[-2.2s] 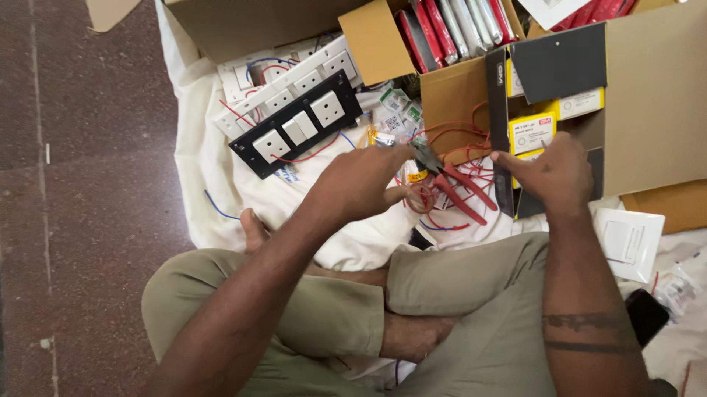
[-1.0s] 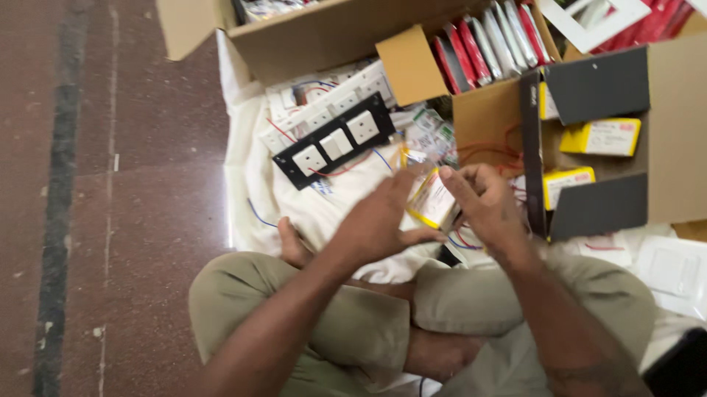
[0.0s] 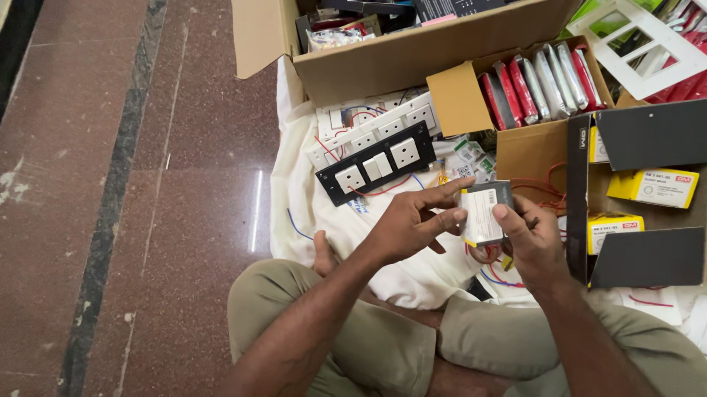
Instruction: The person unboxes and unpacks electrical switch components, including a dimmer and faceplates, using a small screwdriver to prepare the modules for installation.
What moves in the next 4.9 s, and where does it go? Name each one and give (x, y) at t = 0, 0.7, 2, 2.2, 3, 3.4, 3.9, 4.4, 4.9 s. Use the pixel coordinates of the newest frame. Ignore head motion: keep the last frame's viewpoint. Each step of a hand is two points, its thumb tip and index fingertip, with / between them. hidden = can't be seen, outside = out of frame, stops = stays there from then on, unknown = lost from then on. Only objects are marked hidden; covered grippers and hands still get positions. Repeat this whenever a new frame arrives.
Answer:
small yellow and grey product box: (486, 213) (475, 220) (474, 215) (485, 221) (462, 228) (481, 244) (450, 202) (440, 205) (449, 194)
clear plastic pouch with red end: hidden hidden hidden hidden hidden (472, 231) (439, 207) (422, 207) hidden
small yellow screwdriver: (507, 261) hidden hidden (466, 269) (489, 270) hidden hidden hidden (480, 279)
left hand: (462, 214)/(470, 180) (466, 221)/(470, 190) (432, 225)/(448, 190) (439, 231)/(448, 230) (443, 229)/(451, 195) (451, 208)/(450, 221) (433, 203)/(422, 207) (413, 185)/(418, 187) (468, 220)/(439, 164)
right hand: (501, 208)/(484, 210) (497, 208)/(474, 197) (504, 206)/(480, 186) (515, 200)/(471, 189) (483, 202)/(470, 228) (503, 193)/(458, 203) (471, 210)/(477, 194) (473, 216)/(472, 213) (465, 218)/(466, 221)

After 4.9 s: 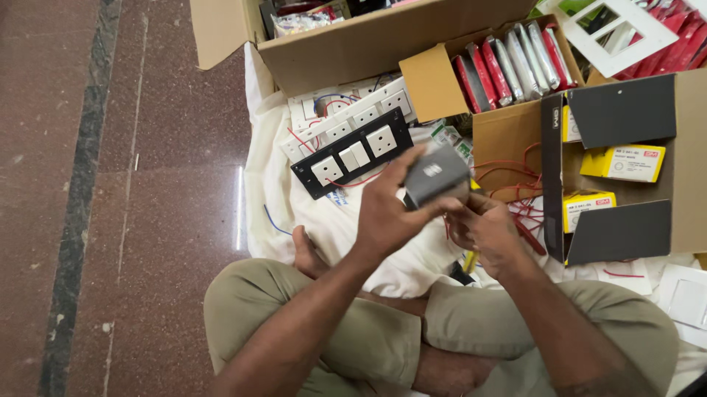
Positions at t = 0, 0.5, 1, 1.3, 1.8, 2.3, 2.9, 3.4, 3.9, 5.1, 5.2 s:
small yellow and grey product box: (435, 176) (449, 175) (465, 188) (458, 190) (442, 176) (457, 218) (511, 268) (527, 231) hidden hidden hidden
black and white rotary dimmer: hidden hidden hidden hidden hidden (528, 151) (443, 202) (410, 182) (445, 199) (435, 205) (437, 207)
clear plastic pouch with red end: hidden hidden hidden hidden (473, 180) (526, 158) (446, 209) (412, 185) (445, 199) (435, 205) (437, 207)
small yellow screwdriver: (470, 261) (454, 249) (473, 240) (479, 226) (494, 221) (508, 217) hidden hidden hidden hidden hidden
left hand: (455, 203)/(422, 147) (468, 200)/(436, 144) (461, 204)/(443, 188) (448, 187)/(445, 208) (432, 177)/(434, 200) (444, 213)/(434, 205) (458, 206)/(457, 187) (429, 193)/(405, 167) (451, 224)/(442, 174) (441, 232)/(437, 184) (440, 233)/(437, 184)
right hand: (453, 201)/(454, 203) (476, 209)/(461, 203) (476, 192)/(472, 182) (475, 195)/(474, 179) (492, 183)/(491, 179) (533, 161)/(536, 154) (479, 199)/(482, 183) (511, 269)/(528, 259) (521, 219)/(535, 203) (451, 216)/(456, 198) (456, 208)/(458, 201)

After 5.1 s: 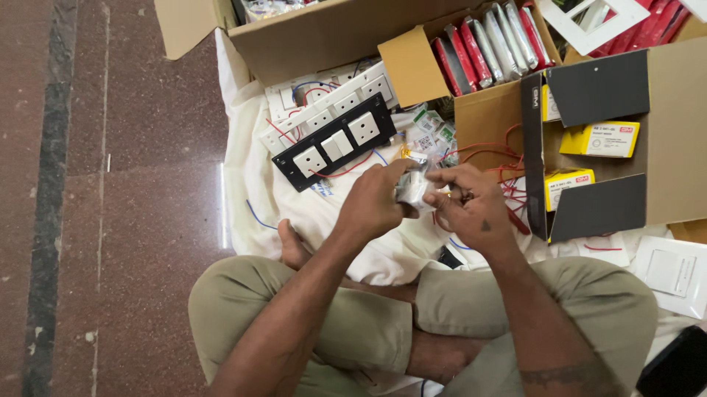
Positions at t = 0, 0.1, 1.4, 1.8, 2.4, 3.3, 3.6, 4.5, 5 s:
black and white rotary dimmer: (414, 190) (416, 192) (406, 201) (398, 196) (401, 189) (405, 178) (409, 182) (407, 186) (410, 197)
clear plastic pouch with red end: (414, 190) (417, 192) (408, 197) (399, 195) (390, 172) (399, 176) (400, 173) (403, 185) (406, 194)
left hand: (422, 217)/(415, 168) (420, 218)/(416, 168) (413, 169)/(406, 194) (396, 166)/(386, 194) (407, 162)/(381, 165) (382, 145)/(390, 160) (395, 146)/(389, 156) (384, 145)/(383, 166) (394, 152)/(389, 175)
right hand: (431, 200)/(435, 181) (436, 192)/(437, 184) (408, 224)/(421, 209) (407, 220)/(422, 211) (403, 208)/(411, 194) (413, 197)/(419, 189) (419, 195)/(424, 192) (438, 179)/(455, 185) (413, 209)/(414, 193)

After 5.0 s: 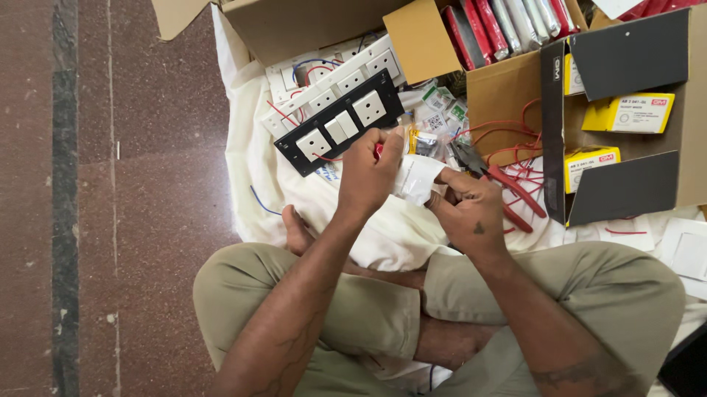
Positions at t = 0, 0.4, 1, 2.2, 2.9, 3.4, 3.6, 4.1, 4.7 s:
black and white rotary dimmer: (418, 179) (422, 169) (462, 140) (401, 138) (414, 141) (430, 151) (446, 150) (468, 135) (464, 141)
clear plastic pouch with red end: (413, 175) (417, 167) (366, 138) (417, 198) (533, 140) outside stops
small yellow screwdriver: hidden (452, 225) (479, 215) hidden hidden hidden hidden (495, 221) (493, 221)
left hand: (400, 130)/(396, 156) (399, 126)/(393, 143) (327, 108)/(322, 114) (364, 115)/(416, 116) (389, 120)/(401, 135) (404, 131)/(412, 145) (417, 139)/(411, 151) (428, 148)/(427, 146) (428, 147)/(432, 142)
right hand: (421, 191)/(422, 175) (436, 181)/(428, 172) (489, 162)/(483, 142) (425, 219)/(435, 181) (538, 150)/(548, 161) (448, 181)/(451, 140) (442, 176)/(447, 151) (473, 146)/(469, 163) (471, 151)/(467, 168)

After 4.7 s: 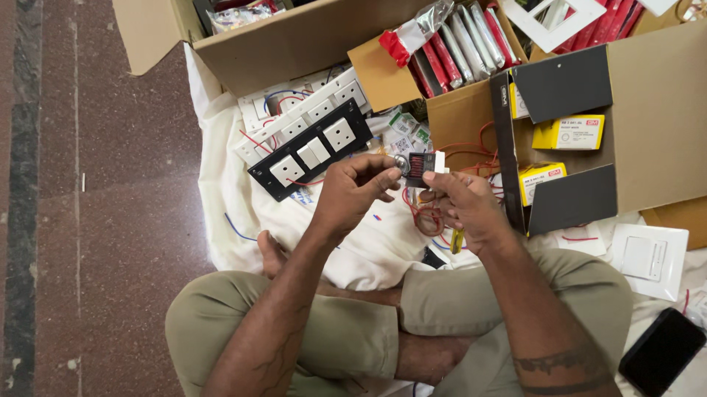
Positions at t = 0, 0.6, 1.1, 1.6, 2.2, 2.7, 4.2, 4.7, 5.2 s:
small yellow and grey product box: (570, 132) (570, 132) (570, 132) (570, 132) (570, 132) (570, 132) (593, 130) (410, 177) (407, 190)
black and white rotary dimmer: (425, 168) (431, 166) (428, 165) (432, 165) (437, 171) (460, 159) (489, 188) stops
small yellow screwdriver: (456, 239) hidden hidden hidden hidden (495, 232) hidden (463, 255) (445, 229)
left hand: (394, 173)/(397, 168) (385, 180)/(381, 176) (373, 170)/(374, 169) (402, 191)/(392, 183) (411, 196)/(402, 174) (403, 173)/(409, 184) (410, 184)/(392, 177) (411, 216)/(411, 152) (412, 227)/(399, 166)
right hand: (432, 176)/(430, 192) (427, 186)/(442, 162) (427, 183)/(434, 170) (430, 180)/(437, 168) (436, 184)/(440, 172) (463, 172)/(460, 172) (567, 143)/(612, 152) (435, 175)/(432, 207) (419, 189)/(424, 161)

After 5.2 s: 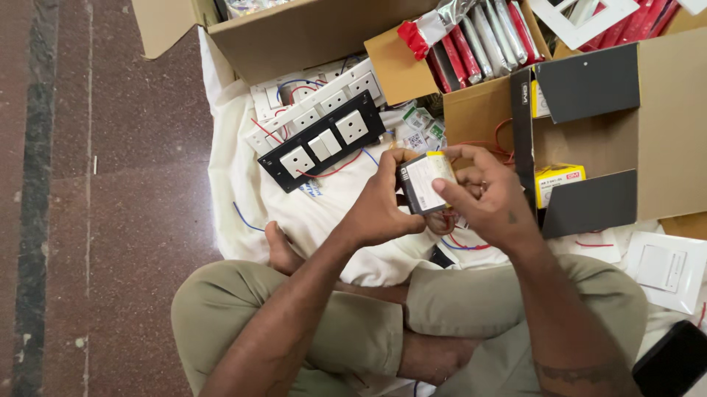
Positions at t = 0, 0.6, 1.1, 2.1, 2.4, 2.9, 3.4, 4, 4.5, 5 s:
small yellow and grey product box: (428, 183) (414, 185) (416, 185) (400, 175) (415, 168) (410, 174) (409, 165) (409, 173) (464, 115) (463, 154)
small yellow screwdriver: (462, 225) (442, 193) hidden hidden hidden hidden hidden hidden hidden hidden
left hand: (429, 222)/(417, 158) (410, 194)/(415, 161) (416, 209)/(414, 167) (412, 163)/(395, 150) (391, 169)/(390, 138) (391, 148)/(385, 164) (383, 149)/(374, 162) (391, 162)/(388, 176) (417, 183)/(424, 158) (408, 177)/(408, 174)
right hand: (439, 183)/(444, 155) (421, 195)/(428, 172) (438, 187)/(431, 169) (410, 193)/(422, 146) (402, 207)/(422, 167) (403, 208)/(416, 175) (403, 190)/(408, 171) (423, 187)/(428, 176) (557, 140)/(559, 143) (690, 228)/outside

